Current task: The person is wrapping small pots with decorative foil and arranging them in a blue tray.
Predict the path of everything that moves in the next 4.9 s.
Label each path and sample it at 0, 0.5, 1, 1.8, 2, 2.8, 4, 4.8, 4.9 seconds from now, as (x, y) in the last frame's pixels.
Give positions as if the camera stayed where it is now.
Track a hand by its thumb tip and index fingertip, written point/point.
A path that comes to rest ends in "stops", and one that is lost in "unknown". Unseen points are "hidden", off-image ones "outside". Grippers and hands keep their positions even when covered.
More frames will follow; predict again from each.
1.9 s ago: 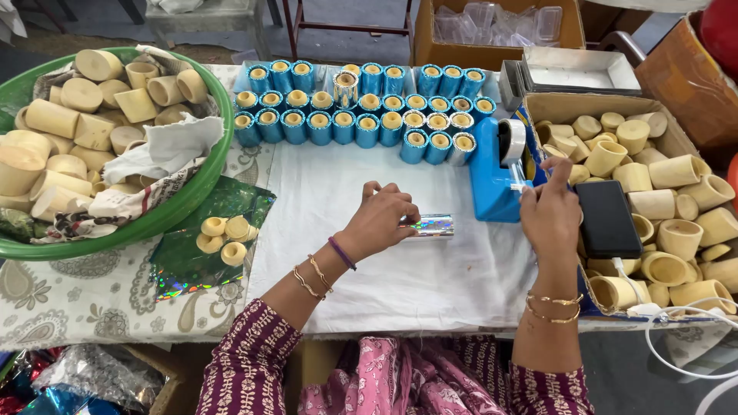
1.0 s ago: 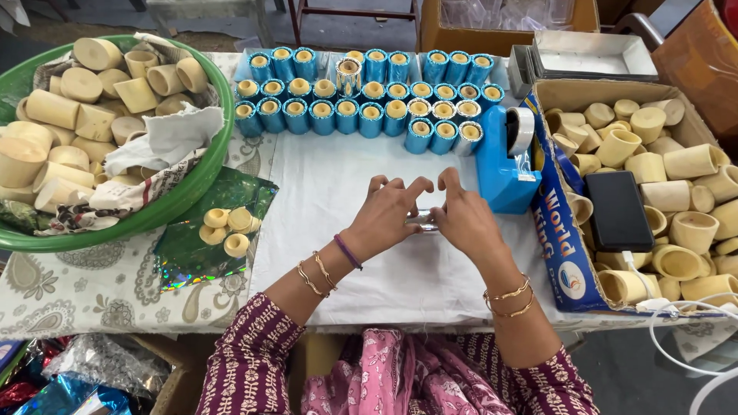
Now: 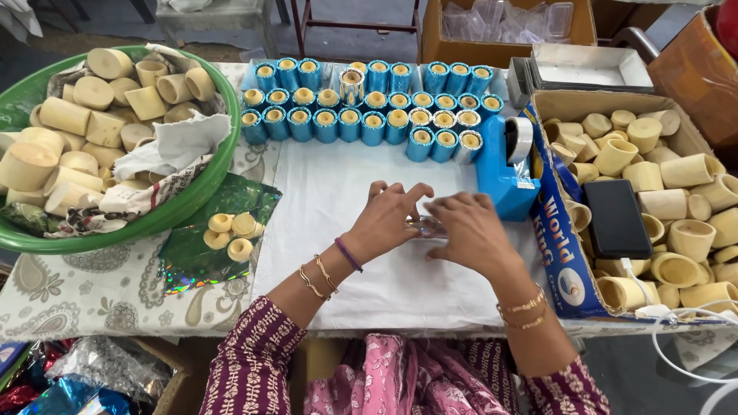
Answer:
silver foil-wrapped pot: (431, 227) (435, 182) (411, 189) (408, 196) (408, 202) (401, 185) (397, 198) stops
left hand: (420, 232)/(430, 196) (423, 202)/(410, 164) (406, 186)/(410, 189) (408, 188)/(411, 182) (409, 194)/(407, 186) (403, 208)/(395, 145) (401, 185)/(391, 167) (393, 190)/(388, 175) (394, 189)/(389, 176)
right hand: (428, 259)/(428, 204) (419, 196)/(451, 162) (405, 209)/(412, 193) (407, 213)/(411, 199) (408, 217)/(412, 193) (408, 206)/(430, 166) (404, 194)/(406, 187) (398, 193)/(408, 186) (399, 195)/(401, 190)

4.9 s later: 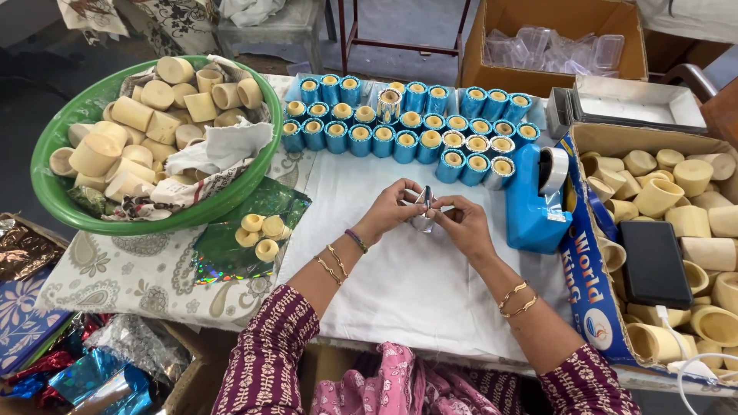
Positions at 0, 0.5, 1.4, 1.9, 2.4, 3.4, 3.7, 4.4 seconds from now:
left hand: (425, 207)/(421, 193) (425, 206)/(426, 201) (431, 222)/(435, 196) (427, 231)/(429, 214) (422, 221)/(423, 223) stops
right hand: (429, 214)/(431, 208) (434, 210)/(433, 191) (436, 222)/(432, 214) (437, 223)/(434, 217) (511, 195)/(509, 194) (564, 195)/(573, 199) (560, 196)/(563, 200) (561, 224)/(580, 207)

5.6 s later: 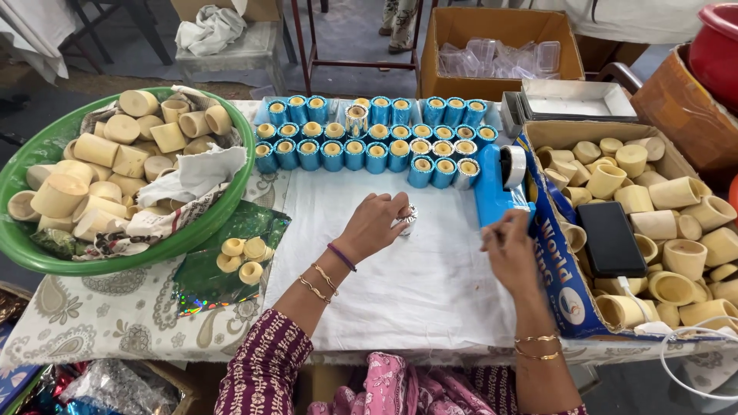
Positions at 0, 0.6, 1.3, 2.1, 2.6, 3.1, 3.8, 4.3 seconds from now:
left hand: (408, 224)/(402, 212) (405, 220)/(404, 220) (410, 233)/(409, 239) (414, 236)/(413, 234) (463, 275)/(456, 273) (409, 210)/(404, 189) (407, 210)/(414, 196) (404, 209)/(409, 188)
right hand: (485, 227)/(504, 223) (419, 197)/(430, 186) (405, 208)/(412, 189) (405, 206)/(409, 190) (402, 207)/(409, 190) (406, 209)/(424, 187) (409, 210)/(419, 210) (407, 214)/(416, 204)

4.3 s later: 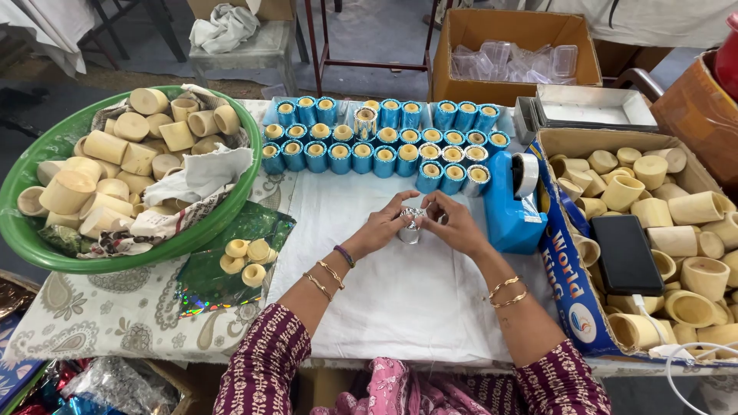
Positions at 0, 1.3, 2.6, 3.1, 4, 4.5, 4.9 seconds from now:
silver foil-wrapped pot: (411, 224) (411, 222) (418, 219) (418, 224) (398, 195) (404, 205) (416, 219)
left hand: (412, 215)/(418, 194) (410, 216)/(423, 202) (422, 219)/(419, 187) (422, 237)/(420, 199) (406, 205)/(397, 187) (402, 210)/(400, 205) (415, 219)/(411, 210)
right hand: (415, 221)/(424, 211) (407, 245)/(413, 213) (407, 234)/(412, 205) (415, 238)/(414, 207) (420, 241)/(430, 229) (412, 216)/(412, 211) (419, 223)/(421, 220)

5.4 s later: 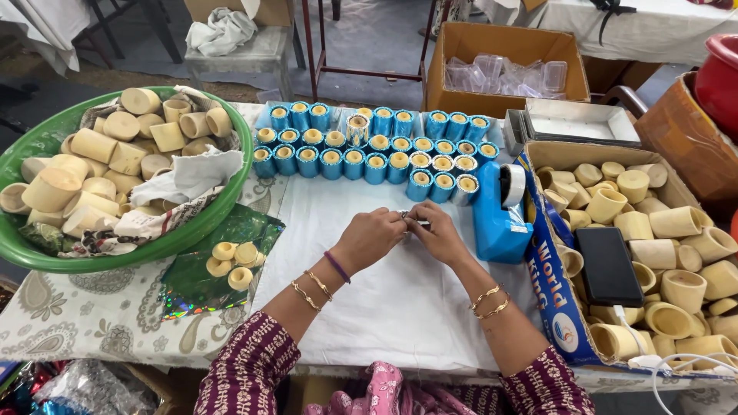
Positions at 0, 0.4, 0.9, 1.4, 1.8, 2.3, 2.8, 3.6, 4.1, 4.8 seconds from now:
small round wooden lid: (224, 251) (224, 251) (242, 241) (262, 231) (279, 222) (410, 187) (410, 207) (401, 219) stops
left hand: (404, 234)/(403, 230) (403, 235)/(400, 229) (221, 233)/(227, 223) (230, 259)/(232, 260) (280, 228)/(282, 214) (413, 190)/(417, 183) (413, 213)/(416, 197) (407, 228)/(405, 213) (402, 222)/(407, 207) (388, 216)/(398, 207)
right hand: (408, 221)/(408, 221) (407, 234)/(407, 228) (404, 232)/(403, 228) (401, 231)/(403, 230) (400, 231)/(403, 231) (400, 231)/(401, 227) (405, 231)/(401, 218) (402, 238)/(398, 212) stops

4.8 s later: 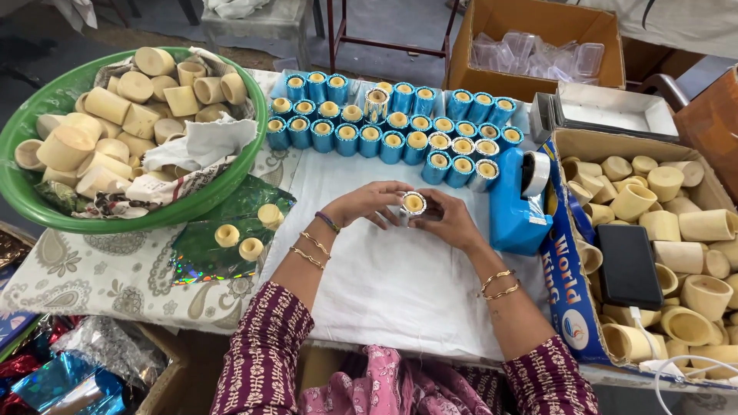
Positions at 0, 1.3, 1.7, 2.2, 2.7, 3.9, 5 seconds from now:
silver foil-wrapped pot: (412, 207) (414, 223) (417, 223) (418, 223) (420, 216) (407, 201) (416, 208)
small round wooden lid: (413, 203) (418, 218) (420, 216) (424, 220) (422, 213) (415, 199) (444, 203)
left hand: (402, 199)/(412, 190) (416, 230)/(425, 219) (418, 219)/(427, 215) (422, 210)/(427, 214) (407, 236)/(421, 197) (421, 221)/(403, 195) (426, 227)/(422, 197)
right hand: (411, 223)/(412, 195) (423, 214)/(418, 208) (417, 219)/(419, 208) (418, 236)/(417, 205) (421, 232)/(418, 203) (416, 217)/(421, 210) (438, 215)/(422, 214)

